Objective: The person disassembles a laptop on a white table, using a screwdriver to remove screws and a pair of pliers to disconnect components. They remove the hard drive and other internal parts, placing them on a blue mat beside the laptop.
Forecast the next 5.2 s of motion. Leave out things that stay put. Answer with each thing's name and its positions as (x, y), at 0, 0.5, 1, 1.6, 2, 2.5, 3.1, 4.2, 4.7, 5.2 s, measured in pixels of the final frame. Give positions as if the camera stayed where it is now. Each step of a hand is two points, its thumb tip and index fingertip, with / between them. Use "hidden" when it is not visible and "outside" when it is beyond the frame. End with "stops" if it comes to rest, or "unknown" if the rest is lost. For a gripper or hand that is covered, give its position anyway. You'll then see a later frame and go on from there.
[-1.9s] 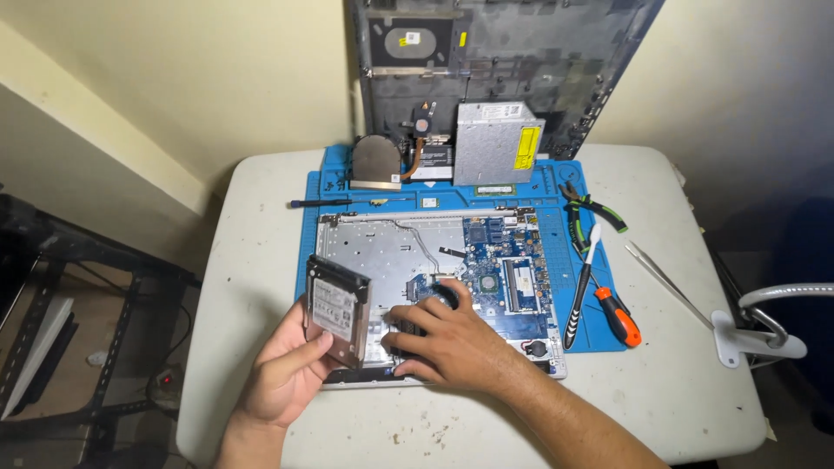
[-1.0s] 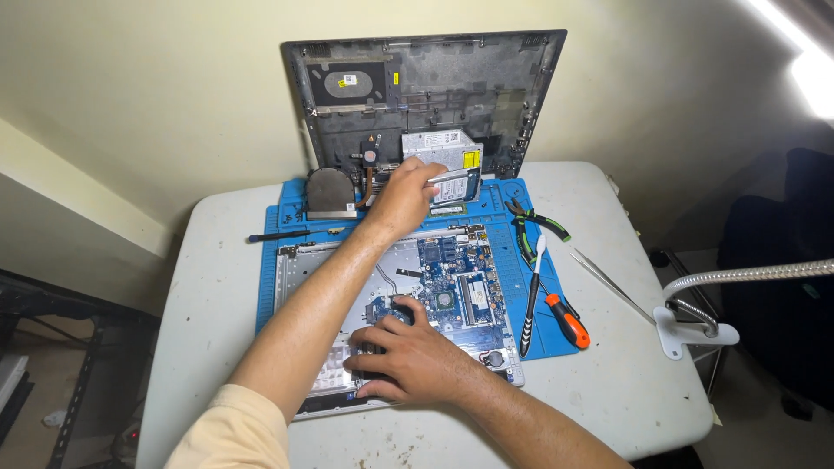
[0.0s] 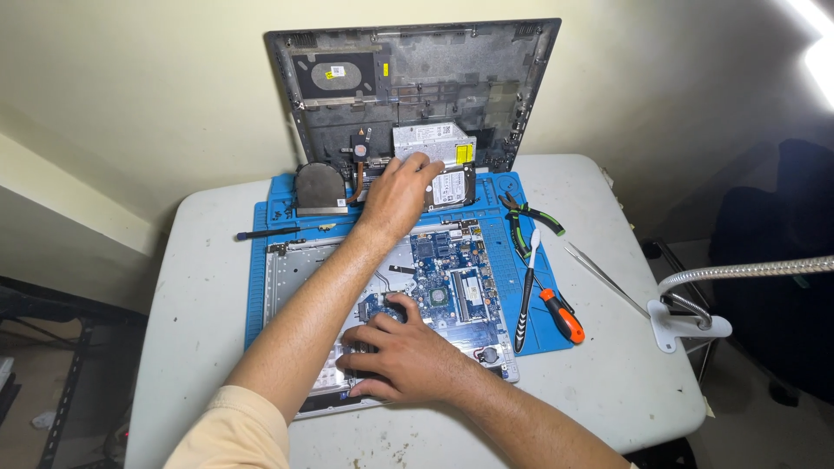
long dark screwdriver with taped shaft: (297, 229) (297, 229) (286, 229) (279, 227) (242, 234) (230, 240) (242, 243) stops
left hand: (406, 190)/(441, 162) (392, 216)/(388, 185) (253, 230)/(258, 221) (250, 231)/(258, 227) (219, 220)/(233, 243) (215, 216)/(219, 247) (226, 218)/(226, 250) stops
right hand: (348, 391)/(344, 367) (345, 391)/(341, 367) (336, 390)/(331, 369) (356, 377)/(345, 334) (430, 277)/(423, 261) (425, 267)/(423, 256) (440, 260)/(428, 258) (486, 244)/(469, 237) (486, 251)/(469, 245) (482, 255)/(468, 249)

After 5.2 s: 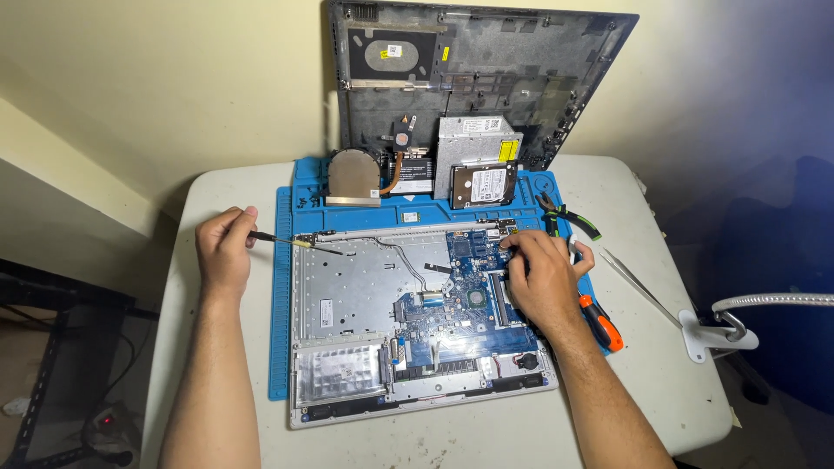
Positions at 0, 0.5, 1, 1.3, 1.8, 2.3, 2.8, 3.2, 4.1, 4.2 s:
long dark screwdriver with taped shaft: (276, 238) (277, 241) (290, 241) (292, 241) (292, 240) (291, 240) (293, 241) (292, 241) (288, 239) (286, 236)

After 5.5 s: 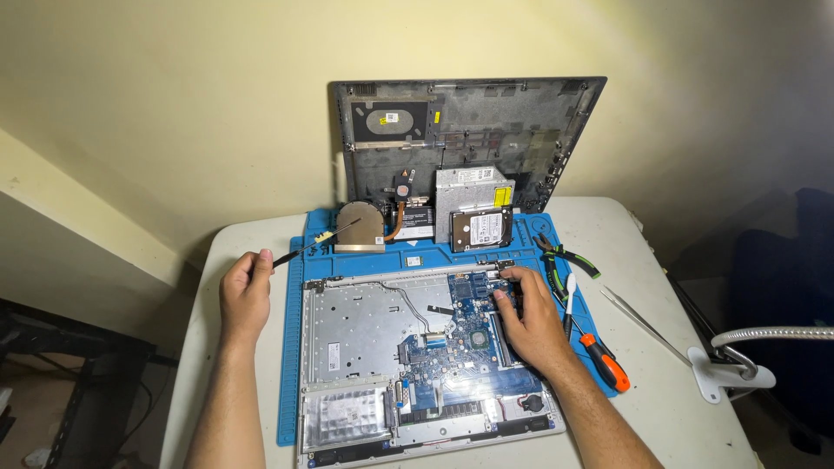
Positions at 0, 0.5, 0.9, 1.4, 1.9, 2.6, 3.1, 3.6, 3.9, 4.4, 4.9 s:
long dark screwdriver with taped shaft: (300, 251) (308, 257) (308, 258) (303, 253) (245, 248) (257, 275) (264, 274) (258, 272) (259, 275) (271, 270) (274, 278)
orange and black screwdriver: (605, 361) (605, 361) (605, 361) (605, 361) (605, 361) (605, 361) (605, 361) (605, 361) (605, 361) (595, 358) (586, 355)
left hand: (265, 251)/(272, 280) (274, 254)/(278, 273) (269, 252)/(276, 283) (270, 253)/(277, 273) (224, 253)/(239, 254) (210, 247)/(233, 260) (212, 247)/(237, 263) (206, 252)/(232, 264) (206, 252)/(233, 265) (216, 244)/(241, 261) (226, 250)/(247, 265)
right hand: (500, 294)/(502, 275) (497, 295)/(501, 277) (497, 295)/(500, 278) (498, 295)/(499, 279) (496, 294)/(499, 277) (493, 294)/(497, 278) (527, 284)/(514, 272) (538, 283)/(522, 267) (515, 292)/(504, 275) (531, 279)/(524, 267) (559, 369)/(562, 350)

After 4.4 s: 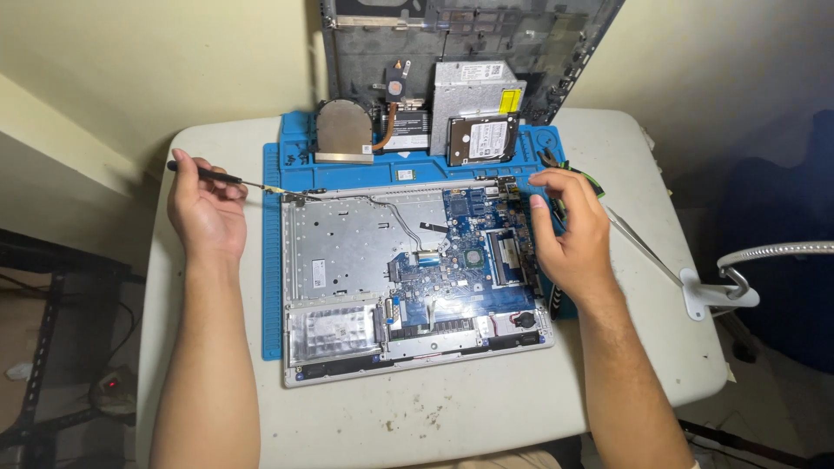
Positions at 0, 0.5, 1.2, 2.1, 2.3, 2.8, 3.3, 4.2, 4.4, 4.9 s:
long dark screwdriver with taped shaft: (242, 181) (247, 191) stops
small black and yellow screwdriver: hidden hidden hidden hidden hidden hidden hidden (603, 253) (617, 237) (619, 234)
left hand: (171, 147)/(205, 169) (184, 154)/(213, 174) stops
right hand: (539, 196)/(532, 182) (557, 291)/(562, 272) (587, 267)/(593, 251) (578, 264)/(587, 257) (589, 274)/(590, 259) (584, 280)/(584, 261) (585, 273)/(589, 239) (614, 266)/(619, 258) (637, 275)/(638, 262) (621, 253)/(658, 234)

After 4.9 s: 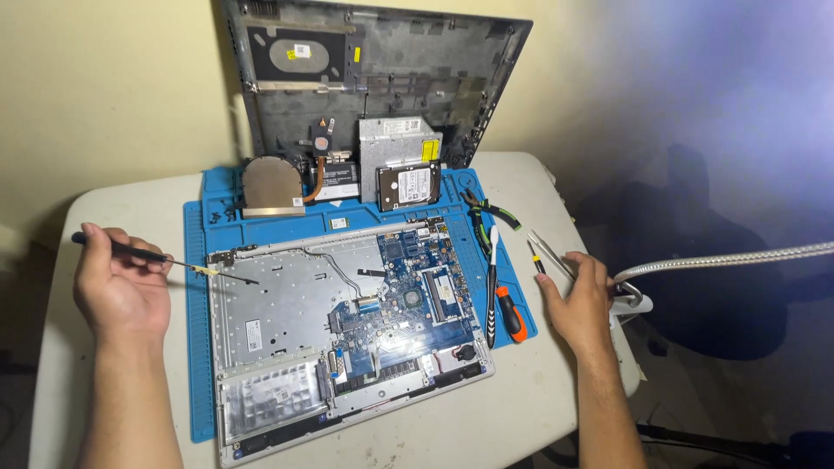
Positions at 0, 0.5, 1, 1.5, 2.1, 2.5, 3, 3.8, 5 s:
long dark screwdriver with taped shaft: (169, 259) (170, 259) (170, 260) (149, 245) (357, 211) (451, 190) (454, 186) (457, 189) (476, 184)
long metal tweezers: (556, 259) (538, 253) (546, 259) (554, 264) stops
left hand: (89, 223)/(122, 243) (89, 225)/(123, 243) (76, 226)/(120, 245) (69, 231)/(109, 243) (323, 179)/(330, 195) (454, 158)/(441, 169) (460, 152)/(447, 167) (469, 155)/(456, 168) (487, 164)/(508, 144)
right hand: (541, 278)/(568, 257) (534, 255)/(541, 241) (490, 225)/(489, 204) (462, 246)/(453, 230) stops

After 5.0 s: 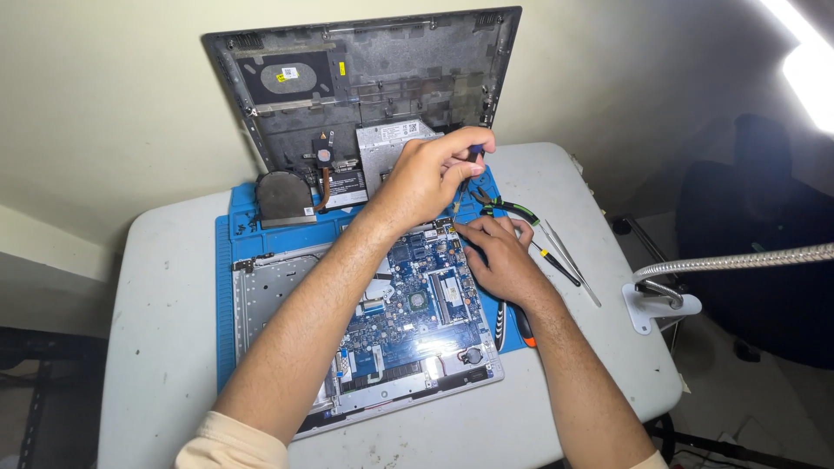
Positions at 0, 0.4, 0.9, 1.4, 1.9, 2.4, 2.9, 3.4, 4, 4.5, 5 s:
long dark screwdriver with taped shaft: (465, 185) (474, 177) (465, 179) (465, 185) (474, 178) (466, 186) (382, 201) (430, 199) (455, 196) (468, 174) (463, 178)
left hand: (476, 164)/(495, 142) (488, 172)/(498, 138) (470, 166)/(491, 130) (484, 169)/(489, 133) (479, 178)/(502, 137) (478, 179)/(489, 138) (373, 188)/(345, 158) (426, 187)/(421, 147) (458, 184)/(481, 143) (471, 171)/(493, 124) (479, 173)/(488, 125)

